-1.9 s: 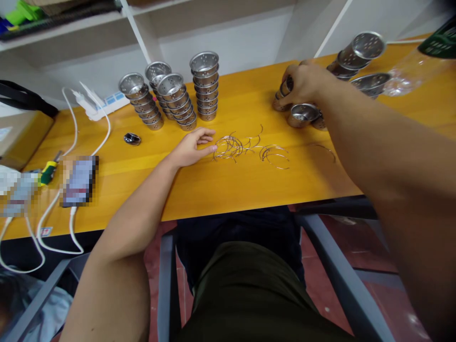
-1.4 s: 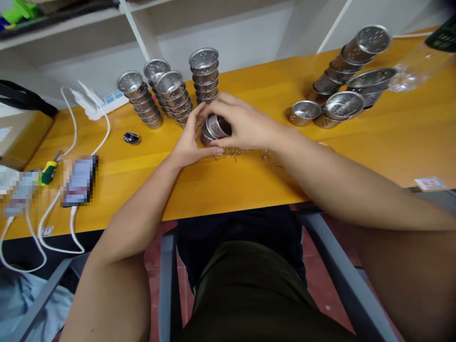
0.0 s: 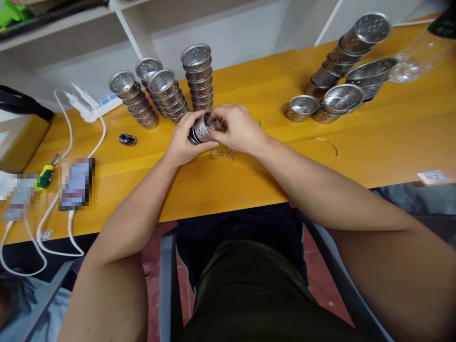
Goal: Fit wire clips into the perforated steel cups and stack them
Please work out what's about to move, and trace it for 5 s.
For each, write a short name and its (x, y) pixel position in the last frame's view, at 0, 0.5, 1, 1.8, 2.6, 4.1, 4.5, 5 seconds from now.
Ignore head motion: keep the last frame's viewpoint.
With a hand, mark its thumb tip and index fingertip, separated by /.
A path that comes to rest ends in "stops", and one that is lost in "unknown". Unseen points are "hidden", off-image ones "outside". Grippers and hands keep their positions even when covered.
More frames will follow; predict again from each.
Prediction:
perforated steel cup: (206, 127) (207, 127) (207, 128) (206, 124) (206, 123) (224, 107) stops
perforated steel cup: (197, 132) (197, 134) (196, 136) (198, 135) (191, 132) (203, 134) (208, 130) (200, 124)
left hand: (220, 149)/(209, 114) (223, 146)/(209, 114) (220, 146)/(210, 117) (211, 141)/(204, 115) (210, 146)/(203, 118) (216, 152)/(208, 123) (214, 148)/(209, 123) (205, 140)/(192, 117)
right hand: (208, 131)/(205, 129) (215, 121)/(212, 119) (202, 123)/(203, 118) (213, 103)/(218, 101) (205, 142)/(199, 111) (200, 133)/(195, 126) (209, 107)/(206, 110) (212, 140)/(211, 125)

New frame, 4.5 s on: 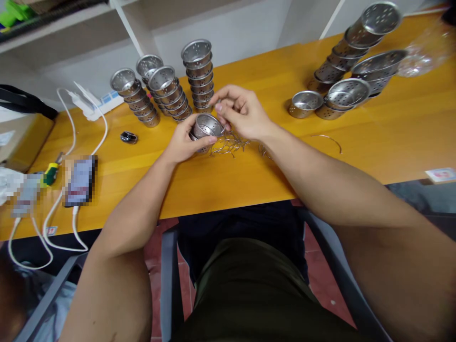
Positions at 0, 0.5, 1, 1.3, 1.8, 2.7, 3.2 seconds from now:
perforated steel cup: (208, 126) (200, 121) (235, 75) (225, 96) (223, 99) stops
perforated steel cup: (197, 136) (192, 135) (193, 135) (196, 135) (198, 131) (207, 121) (195, 117)
left hand: (215, 145)/(210, 120) (206, 137)/(193, 114) (208, 141)/(198, 115) (212, 146)/(201, 114) (213, 145)/(193, 99) (219, 138)/(207, 112) (207, 133)/(192, 105)
right hand: (210, 104)/(207, 106) (213, 137)/(212, 122) (226, 92)/(227, 97) (217, 106)/(221, 109) (211, 109)/(211, 105) (205, 120)/(205, 116) (215, 91)/(213, 92)

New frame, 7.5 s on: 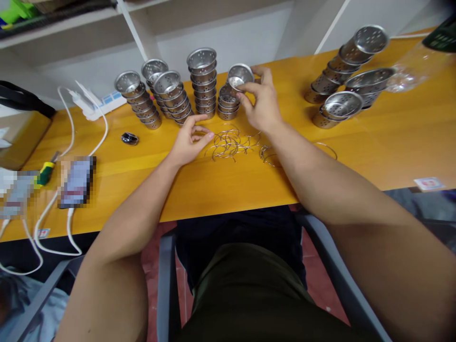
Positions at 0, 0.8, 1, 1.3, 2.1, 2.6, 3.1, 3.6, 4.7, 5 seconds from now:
perforated steel cup: (239, 79) (235, 88) (234, 86) (234, 86) (233, 87) (233, 88) (240, 83) stops
perforated steel cup: (341, 105) (341, 105) (341, 105) (341, 105) (341, 105) (341, 105) (339, 105) (338, 105) (215, 132) (209, 125)
left hand: (211, 137)/(207, 120) (214, 140)/(210, 123) (214, 140)/(210, 123) (214, 141)/(211, 123) (212, 141)/(210, 124) (213, 141)/(211, 124) (213, 141)/(210, 124) (213, 140)/(209, 124) (225, 151)/(215, 114) (217, 140)/(207, 115)
right hand: (230, 92)/(224, 93) (221, 107)/(216, 97) (222, 107)/(219, 100) (222, 108)/(219, 98) (219, 111)/(223, 100) (221, 109)/(223, 101) (294, 62)/(296, 39) (314, 123)/(327, 120) (204, 132)/(228, 138) (239, 107)/(248, 124)

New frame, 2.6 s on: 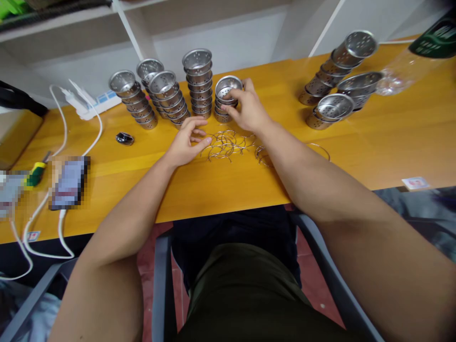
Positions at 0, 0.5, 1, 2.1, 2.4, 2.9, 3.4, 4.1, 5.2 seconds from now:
perforated steel cup: (333, 107) (332, 108) (331, 108) (211, 134) (205, 127) (206, 123) (228, 90) (231, 86) (233, 86)
left hand: (209, 142)/(207, 126) (209, 143)/(207, 126) (210, 142)/(206, 126) (221, 153)/(212, 116) (213, 142)/(203, 117) (206, 142)/(199, 116) (210, 141)/(206, 122) stops
right hand: (217, 111)/(220, 103) (287, 67)/(289, 44) (308, 125)/(320, 123) (200, 134)/(224, 140) (234, 110)/(243, 127) (209, 139)/(207, 132) (221, 109)/(219, 103) (225, 107)/(216, 100) (288, 96)/(298, 95)

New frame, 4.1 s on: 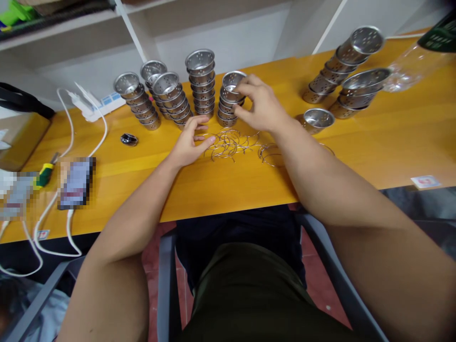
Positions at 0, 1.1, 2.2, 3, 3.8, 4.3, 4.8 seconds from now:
perforated steel cup: (316, 121) (316, 121) (207, 134) (212, 136) (210, 126) (208, 120) (237, 73)
left hand: (213, 142)/(209, 121) (212, 142)/(208, 123) (219, 154)/(210, 116) (223, 153)/(215, 124) unknown
right hand: (227, 106)/(219, 99) (292, 93)/(302, 92) (204, 150)/(217, 143) (206, 127)/(206, 126) (217, 117)/(221, 117) (207, 141)/(202, 117) (225, 97)/(228, 88)

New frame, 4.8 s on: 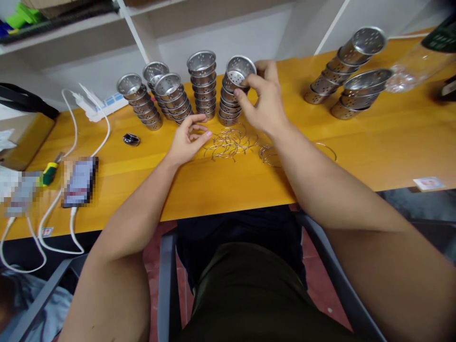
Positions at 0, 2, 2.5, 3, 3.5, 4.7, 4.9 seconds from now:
stack of perforated steel cups: (360, 49) hidden (329, 54) (307, 56) (210, 131) stops
short stack of perforated steel cups: (321, 88) (321, 88) (301, 91) (295, 95) stops
left hand: (210, 137)/(205, 119) (211, 139)/(208, 124) (211, 139)/(208, 124) (216, 148)/(209, 116) (214, 153)/(210, 115) (221, 151)/(213, 118) (221, 150)/(213, 118)

